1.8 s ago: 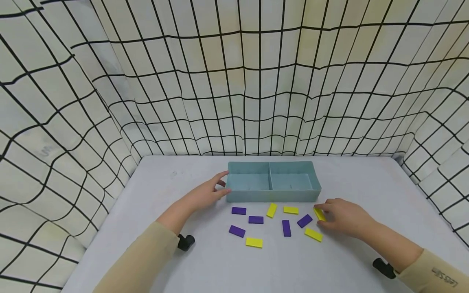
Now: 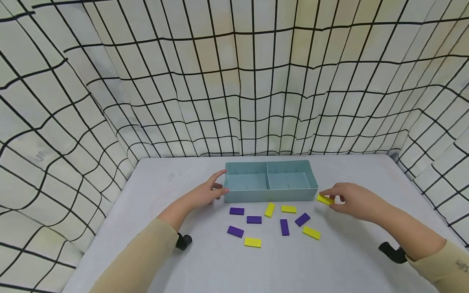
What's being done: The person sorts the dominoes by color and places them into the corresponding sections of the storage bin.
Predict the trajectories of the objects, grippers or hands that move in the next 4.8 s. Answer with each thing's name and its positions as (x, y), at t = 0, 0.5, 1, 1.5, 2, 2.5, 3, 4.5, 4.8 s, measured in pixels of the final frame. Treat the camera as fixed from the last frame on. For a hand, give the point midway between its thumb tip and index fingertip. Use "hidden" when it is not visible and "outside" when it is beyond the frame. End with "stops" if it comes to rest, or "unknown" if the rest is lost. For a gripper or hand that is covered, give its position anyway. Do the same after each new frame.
yellow domino: (325, 199) (320, 192) (302, 182) (270, 180) (253, 180) (248, 184) (244, 185) (240, 186) (240, 186)
right hand: (315, 202) (311, 194) (294, 184) (262, 182) (245, 181) (239, 183) (235, 185) (234, 178) (243, 180)

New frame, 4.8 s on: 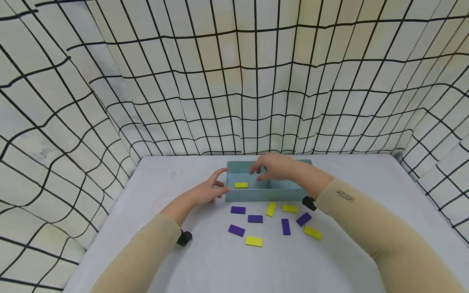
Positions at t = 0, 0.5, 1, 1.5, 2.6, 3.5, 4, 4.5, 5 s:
yellow domino: (313, 233) (313, 233) (313, 233) (313, 233) (314, 230) (308, 210) (287, 187) (268, 181) (261, 177)
right hand: (244, 178) (265, 187) (288, 209) (300, 226) (302, 232) (297, 210) (275, 187) (257, 182) (249, 178)

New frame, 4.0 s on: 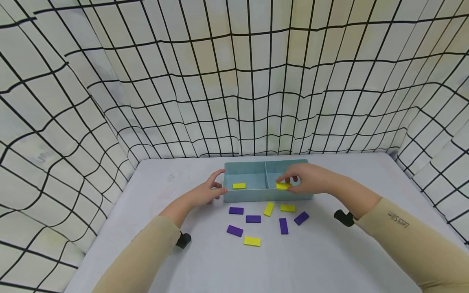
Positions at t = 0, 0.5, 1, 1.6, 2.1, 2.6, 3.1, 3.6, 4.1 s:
yellow domino: (284, 186) (265, 181) (258, 177) (252, 181) (253, 185) stops
right hand: (272, 187) (254, 182) (247, 179) (243, 181) (242, 183) (242, 183) (242, 180) (254, 186) (274, 198)

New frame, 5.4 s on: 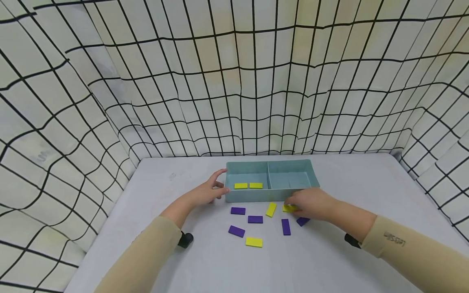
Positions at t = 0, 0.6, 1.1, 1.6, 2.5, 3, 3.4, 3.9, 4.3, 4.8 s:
yellow domino: (290, 208) (290, 210) (293, 207) (290, 193) (263, 175) (256, 175) (255, 175) stops
right hand: (280, 211) (279, 212) (281, 208) (278, 193) (253, 177) (244, 175) stops

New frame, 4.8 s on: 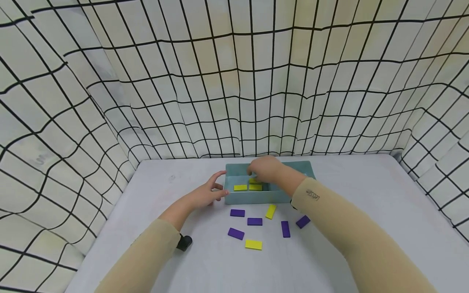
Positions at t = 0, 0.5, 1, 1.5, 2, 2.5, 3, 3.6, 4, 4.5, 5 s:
yellow domino: (270, 211) (270, 211) (270, 211) (270, 211) (270, 211) (270, 211) (270, 214) (273, 215) (275, 215) (274, 206) (270, 192)
right hand: (242, 178) (249, 178) (262, 184) (273, 198) (271, 209) (263, 214) (261, 216) (263, 218) (264, 218) (263, 208) (260, 193)

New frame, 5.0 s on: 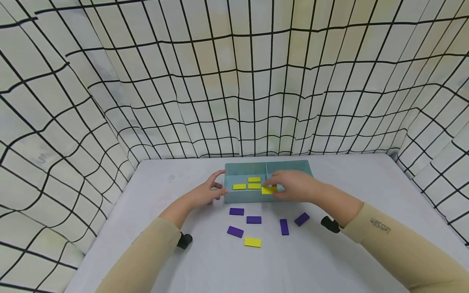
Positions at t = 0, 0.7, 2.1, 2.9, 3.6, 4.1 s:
yellow domino: (269, 190) (254, 175) (239, 178) stops
right hand: (259, 192) (244, 177) (229, 178) (229, 179) (236, 178) (247, 187)

